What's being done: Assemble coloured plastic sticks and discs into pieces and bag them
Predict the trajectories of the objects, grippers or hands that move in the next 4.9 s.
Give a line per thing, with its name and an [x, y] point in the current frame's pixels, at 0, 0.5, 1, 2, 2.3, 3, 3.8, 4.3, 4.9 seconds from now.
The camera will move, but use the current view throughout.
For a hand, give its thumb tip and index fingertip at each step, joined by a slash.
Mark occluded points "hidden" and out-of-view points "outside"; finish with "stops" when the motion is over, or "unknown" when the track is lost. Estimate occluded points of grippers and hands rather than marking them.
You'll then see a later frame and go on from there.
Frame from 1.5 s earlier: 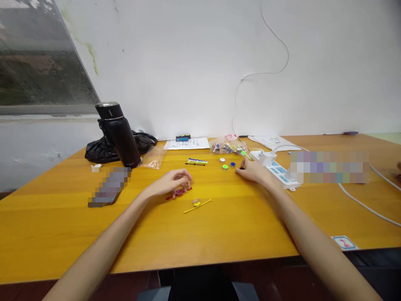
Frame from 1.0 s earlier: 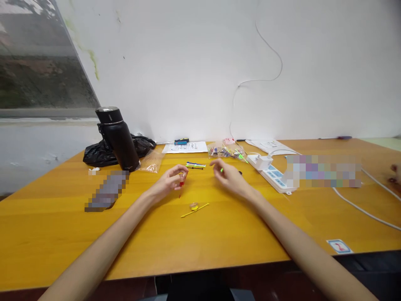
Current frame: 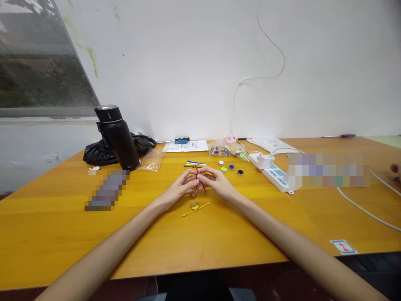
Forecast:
red plastic stick: [200, 180] [198, 178] [201, 173] [200, 160] [201, 159] [195, 167] stops
red plastic disc: [197, 177] [194, 179] [190, 180] [180, 176] [183, 176] [187, 177] [196, 167] [226, 157] [242, 158]
left hand: [199, 181]/[200, 178] [200, 181]/[200, 186] [195, 181]/[195, 183] [185, 165]/[187, 173] [191, 173]/[191, 180] [188, 176]/[190, 175] [187, 170]/[192, 174] [199, 196]/[201, 195] [198, 215]/[202, 204]
right hand: [198, 177]/[196, 175] [199, 179]/[195, 180] [203, 173]/[201, 176] [210, 162]/[210, 169] [211, 162]/[210, 168] [201, 165]/[202, 170] [195, 172]/[194, 167] [225, 160]/[222, 154] [238, 157]/[240, 157]

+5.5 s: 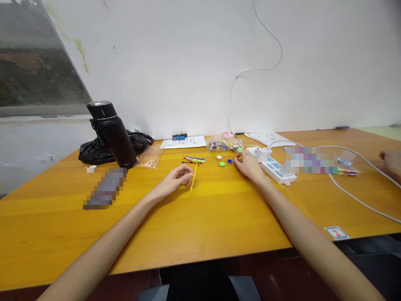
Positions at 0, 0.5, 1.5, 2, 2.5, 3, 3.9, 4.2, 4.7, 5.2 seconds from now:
yellow plastic stick: [194, 176] [192, 171] [196, 170] [195, 173] [196, 171] [196, 175] [195, 172] [194, 173] [193, 158] [190, 160]
yellow plastic disc: [195, 185] [195, 174] [197, 174] hidden hidden hidden [191, 179] [187, 177] [181, 173] [181, 175]
left hand: [194, 175]/[194, 177] [196, 175]/[194, 173] [198, 176]/[198, 175] [199, 177]/[196, 181] [198, 180]/[199, 183] [199, 185]/[202, 188] [195, 183]/[197, 180] [191, 172]/[189, 176] [195, 173]/[194, 176] [196, 173]/[197, 176]
right hand: [235, 158]/[237, 157] [203, 174]/[197, 170] [201, 179]/[195, 173] [200, 181]/[194, 176] [200, 178]/[198, 180] [200, 181]/[198, 184] [201, 175]/[198, 176] [200, 172]/[199, 172] [198, 177]/[197, 174] [197, 175]/[194, 180]

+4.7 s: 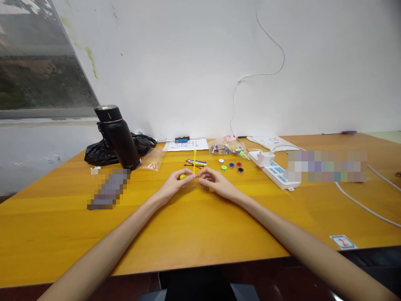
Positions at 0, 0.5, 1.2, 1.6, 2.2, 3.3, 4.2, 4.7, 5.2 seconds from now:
yellow plastic disc: [182, 176] [183, 178] [183, 179] [187, 183] [192, 182] [192, 175] [222, 158] [219, 162] [217, 164]
left hand: [196, 176]/[196, 180] [197, 176]/[199, 179] [196, 177]/[198, 173] [195, 183]/[200, 178] [190, 186]/[199, 180] [188, 169]/[192, 179] stops
right hand: [199, 180]/[198, 178] [198, 179]/[195, 184] [204, 170]/[202, 175] [211, 163]/[209, 167] [202, 166]/[203, 171] [190, 178]/[194, 174] [216, 154]/[230, 166] [226, 148]/[227, 152] [217, 165]/[217, 163]

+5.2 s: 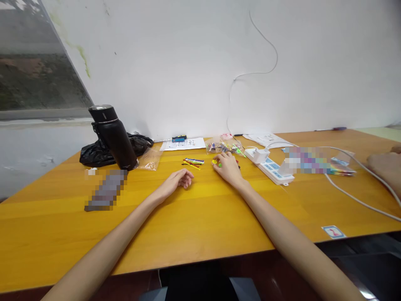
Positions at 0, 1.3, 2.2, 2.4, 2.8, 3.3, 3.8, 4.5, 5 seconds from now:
red plastic stick: [190, 165] [190, 165] [190, 165] [190, 165] [190, 165] [190, 165] [190, 165] [196, 156] [190, 155]
red plastic disc: [236, 162] [236, 162] [234, 157] [234, 155] [233, 153] [186, 176] [186, 175] [185, 174] [186, 169]
left hand: [188, 170]/[192, 179] [182, 178]/[185, 179] [182, 178]/[186, 179] [181, 178]/[185, 180] [183, 177]/[185, 179] [192, 178]/[193, 176] [192, 178]/[193, 178] [192, 175]/[193, 174] [188, 171]/[190, 165]
right hand: [214, 163]/[214, 161] [197, 179]/[202, 183] [219, 159]/[218, 159] [231, 160]/[231, 156] [231, 157]/[229, 155] [191, 179]/[184, 177] [203, 168]/[200, 166] [202, 165]/[205, 165] [198, 163]/[197, 161]

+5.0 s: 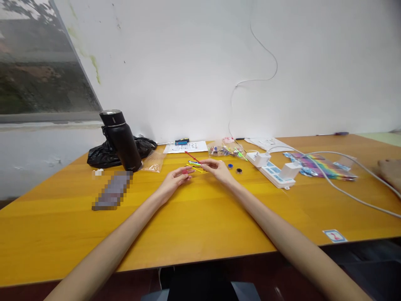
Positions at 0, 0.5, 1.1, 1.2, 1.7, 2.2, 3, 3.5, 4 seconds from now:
red plastic stick: [194, 158] [185, 171] [185, 171] [186, 171] [185, 171] [185, 167] [198, 151] [145, 176] [148, 179]
red plastic disc: [189, 171] [188, 172] [188, 171] [188, 171] [188, 171] [185, 168] [197, 150] [146, 176] [147, 180]
left hand: [191, 174]/[192, 168] [194, 176]/[194, 167] [191, 173]/[193, 166] [191, 172]/[194, 167] [191, 172]/[193, 169] [187, 168]/[189, 167] [193, 182]/[198, 180] [194, 187]/[202, 188] [195, 188]/[200, 185]
right hand: [201, 165]/[199, 164] [193, 174]/[193, 175] [192, 175]/[194, 176] [192, 175]/[194, 177] [192, 177]/[193, 178] [190, 179]/[191, 185] [198, 164]/[194, 168] [153, 182]/[153, 187] [171, 170]/[172, 174]

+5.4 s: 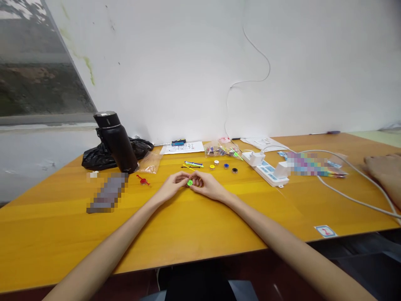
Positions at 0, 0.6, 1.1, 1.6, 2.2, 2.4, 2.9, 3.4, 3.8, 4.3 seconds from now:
green plastic disc: [190, 182] [182, 172] [184, 171] [184, 170] [180, 167] [181, 167] [180, 166] stops
green plastic stick: [194, 165] [194, 165] [193, 158] [196, 154] [187, 157] [178, 165] stops
left hand: [191, 179]/[193, 178] [182, 171]/[182, 169] [183, 172]/[183, 170] [185, 172]/[184, 167] [180, 169]/[180, 164] stops
right hand: [191, 186]/[189, 181] [202, 166]/[202, 166] [201, 162]/[200, 164] [199, 158]/[199, 158] [192, 163]/[191, 165] [189, 167]/[189, 168] [191, 168]/[190, 168] [190, 170]/[188, 170] [187, 173]/[185, 174] [186, 174]/[184, 175]

